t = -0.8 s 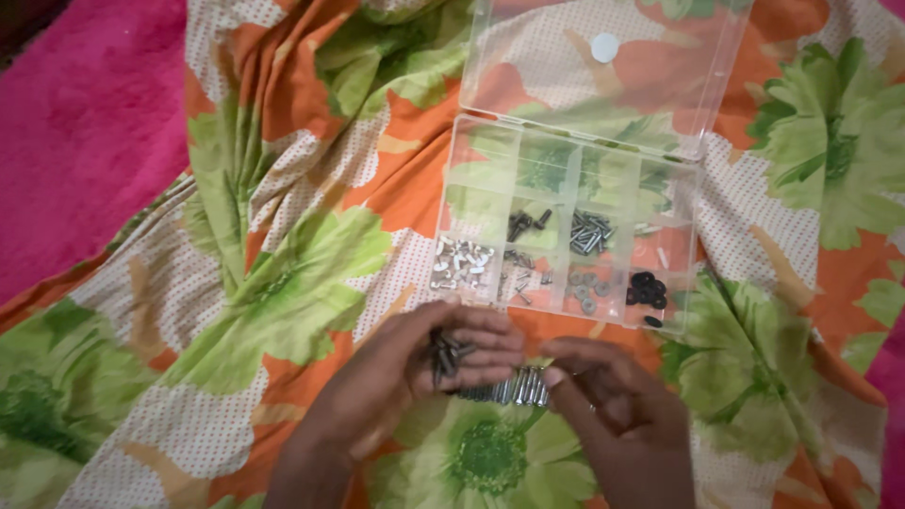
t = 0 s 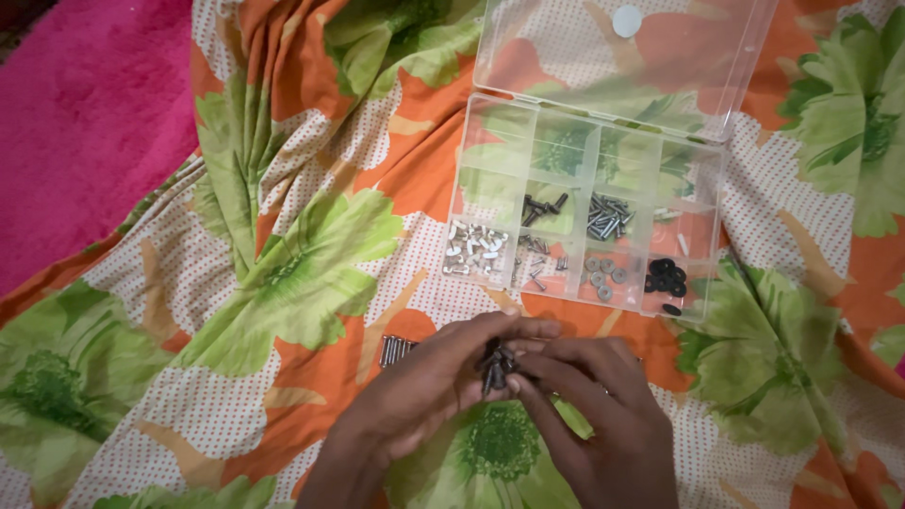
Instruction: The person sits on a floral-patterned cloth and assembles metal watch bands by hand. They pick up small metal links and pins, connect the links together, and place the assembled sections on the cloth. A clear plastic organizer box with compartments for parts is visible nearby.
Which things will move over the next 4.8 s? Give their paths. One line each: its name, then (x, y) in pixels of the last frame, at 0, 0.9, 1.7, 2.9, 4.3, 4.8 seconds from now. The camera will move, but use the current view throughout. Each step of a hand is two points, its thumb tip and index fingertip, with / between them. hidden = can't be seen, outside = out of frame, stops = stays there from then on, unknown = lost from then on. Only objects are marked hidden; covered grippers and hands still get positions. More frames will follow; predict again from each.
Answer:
bunch of small dark metal screws: (495, 366) (498, 367) (438, 324) (441, 330) (421, 319) (480, 366)
left hand: (499, 314)/(548, 334) (498, 319)/(545, 345) (435, 269)/(498, 291) (429, 260)/(498, 285) (407, 242)/(489, 267) (486, 291)/(555, 325)
right hand: (522, 391)/(526, 357) (522, 395)/(534, 355) (605, 377)/(623, 326) (549, 398)/(548, 375) (527, 431)/(520, 409) (538, 393)/(541, 355)

